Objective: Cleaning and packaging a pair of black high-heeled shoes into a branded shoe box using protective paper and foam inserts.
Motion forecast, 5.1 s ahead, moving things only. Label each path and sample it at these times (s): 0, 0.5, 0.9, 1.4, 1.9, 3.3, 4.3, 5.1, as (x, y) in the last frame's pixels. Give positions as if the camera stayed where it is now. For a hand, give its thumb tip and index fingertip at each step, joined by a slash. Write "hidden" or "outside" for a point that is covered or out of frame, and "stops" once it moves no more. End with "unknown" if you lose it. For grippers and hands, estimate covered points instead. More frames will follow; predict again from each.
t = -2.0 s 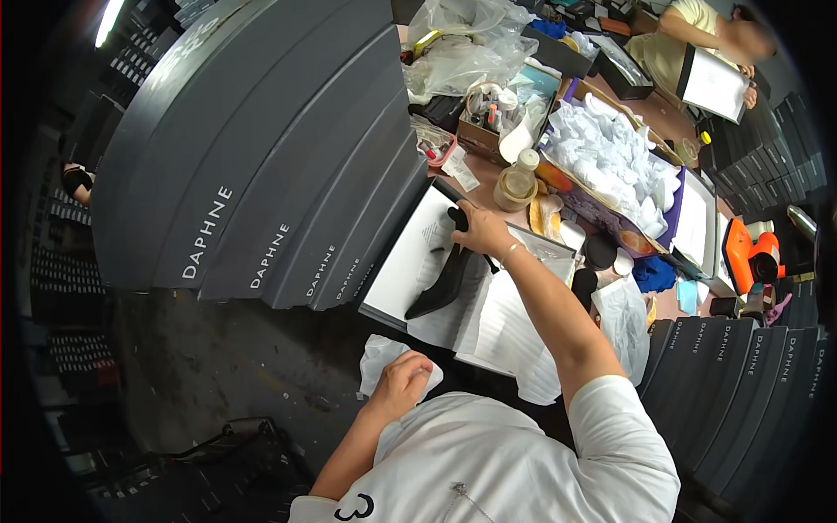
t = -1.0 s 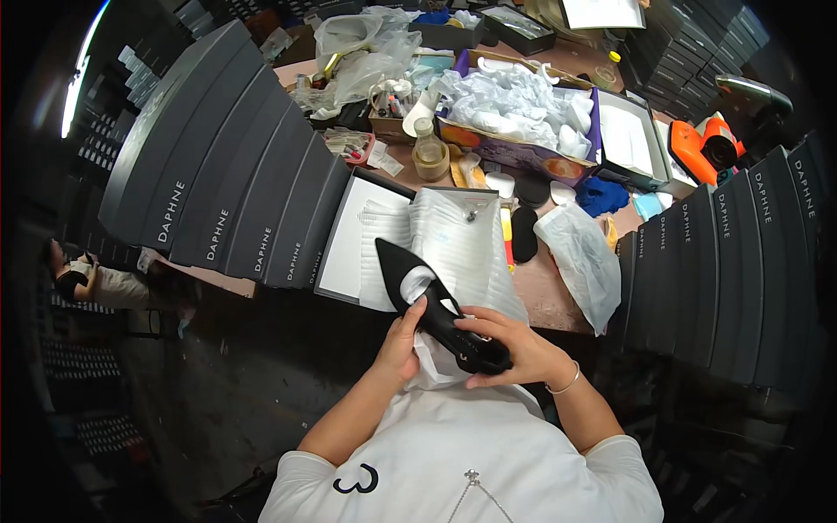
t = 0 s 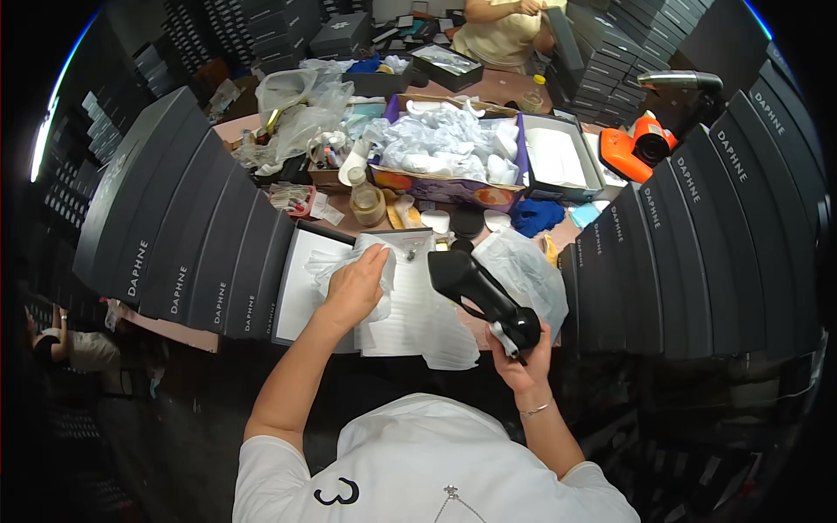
black high-heeled shoe: (481, 294) (409, 322) (412, 342) (400, 320) (406, 314) (387, 342) (392, 339) (394, 344)
white translucent shoe bag: (348, 277) (376, 280) (373, 326) (396, 307) (410, 309) (382, 334) (401, 342) (401, 338)
left hand: (377, 289)/(385, 251) (382, 339)/(409, 300) (371, 368)/(393, 327) (408, 374)/(434, 345) (423, 369)/(446, 343) (363, 339)/(393, 343) (384, 362)/(377, 345) (393, 350)/(392, 347)
right hand: (542, 317)/(515, 312) (433, 337)/(427, 328) (463, 319)/(438, 319) (424, 346)/(420, 341) (423, 306)/(413, 290) (394, 337)/(388, 326) (400, 334)/(401, 332) (409, 317)/(412, 317)

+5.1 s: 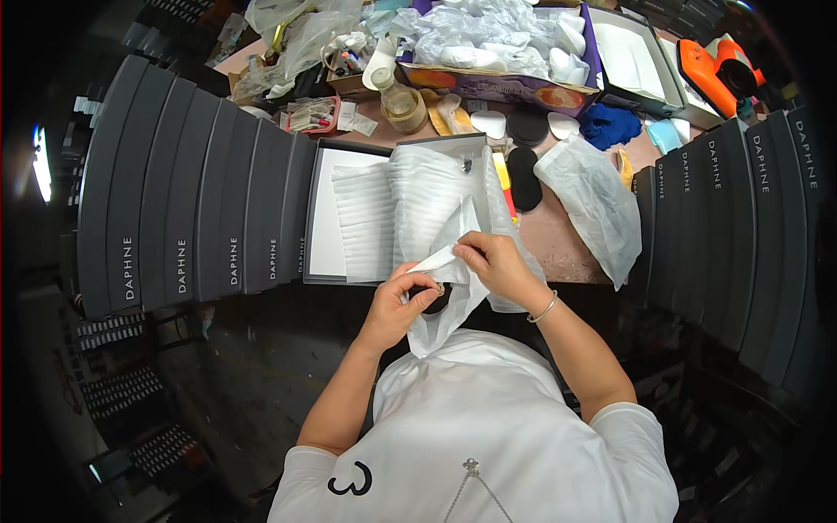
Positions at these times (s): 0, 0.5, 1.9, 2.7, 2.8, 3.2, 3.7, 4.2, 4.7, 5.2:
black high-heeled shoe: (439, 285) (437, 281) (457, 266) (493, 265) (498, 265) (508, 270) stops
white translucent shoe bag: (447, 277) (444, 273) (466, 267) (501, 266) (502, 269) stops
small red lighter: hidden hidden hidden (559, 221) (568, 236) (558, 298) (554, 297) (544, 295) (537, 294) (573, 228)
left hand: (437, 294)/(437, 289) (424, 289)/(430, 265) (450, 283)/(447, 274) (503, 294)/(502, 289) (517, 288)/(518, 281) (538, 290)/(539, 281) (536, 294)/(539, 286) (533, 299)/(538, 291) (531, 301)/(537, 293) (520, 298)/(533, 284)
right hand: (458, 251)/(461, 248) (458, 242)/(461, 242) (496, 237)/(495, 233) (563, 230)/(564, 214) (567, 244)/(567, 229) (558, 301)/(556, 294) (568, 294)/(551, 302) (557, 287)/(542, 302) (550, 289)/(536, 302) (576, 241)/(592, 223)

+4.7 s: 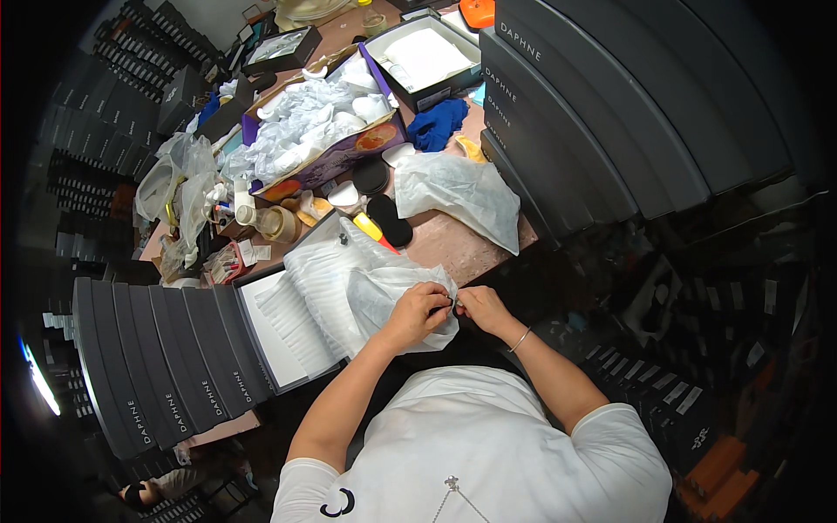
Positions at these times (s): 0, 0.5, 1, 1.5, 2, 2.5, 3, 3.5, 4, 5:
black high-heeled shoe: (400, 303) (399, 303) (369, 309) (312, 347) (283, 351) (348, 303) (337, 293) hidden hidden hidden
white translucent shoe bag: (402, 307) (399, 304) (370, 304) (312, 354) (282, 326) (343, 298) (333, 289) hidden hidden hidden
shoe wrapped in white bag: (460, 194) (460, 194) (460, 194) (460, 194) (460, 194) (460, 194) (460, 194) (451, 183) (331, 287) (350, 285)
small red lighter: (460, 302) (452, 230) (413, 233) stops
white ribbed foam sheet: (322, 290) (322, 290) (322, 290) (322, 290) (322, 290) (330, 307) (322, 306) (361, 291) (296, 261) (296, 261)
left hand: (446, 312)/(448, 303) (432, 316)/(433, 298) (368, 331)/(368, 328) (306, 381)/(307, 373) (337, 361)/(297, 361) (350, 359)/(362, 358) (346, 335)/(341, 326) (354, 277)/(325, 255) (288, 273)/(266, 263) (341, 266)/(335, 267)
right hand: (461, 291)/(461, 309) (454, 239)/(461, 215) (422, 291)/(415, 282) (291, 301)/(280, 302) (363, 334)/(365, 332) (376, 325)/(371, 298) (373, 305)/(360, 275) (494, 215)/(495, 181) (362, 309)/(337, 275) (383, 350)/(358, 320)

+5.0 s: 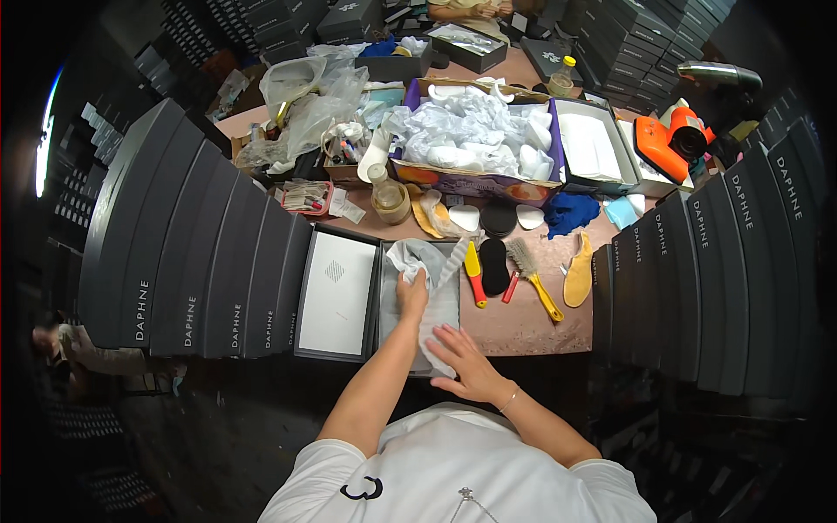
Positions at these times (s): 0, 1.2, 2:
dark grey DAPHNE box lid: (337, 294) (409, 294) (419, 310)
left hand: (423, 274)/(413, 269) (385, 372)/(368, 353) (389, 326)/(396, 321)
right hand: (438, 376)/(433, 339) (445, 283)/(445, 257) (461, 304)/(457, 300)

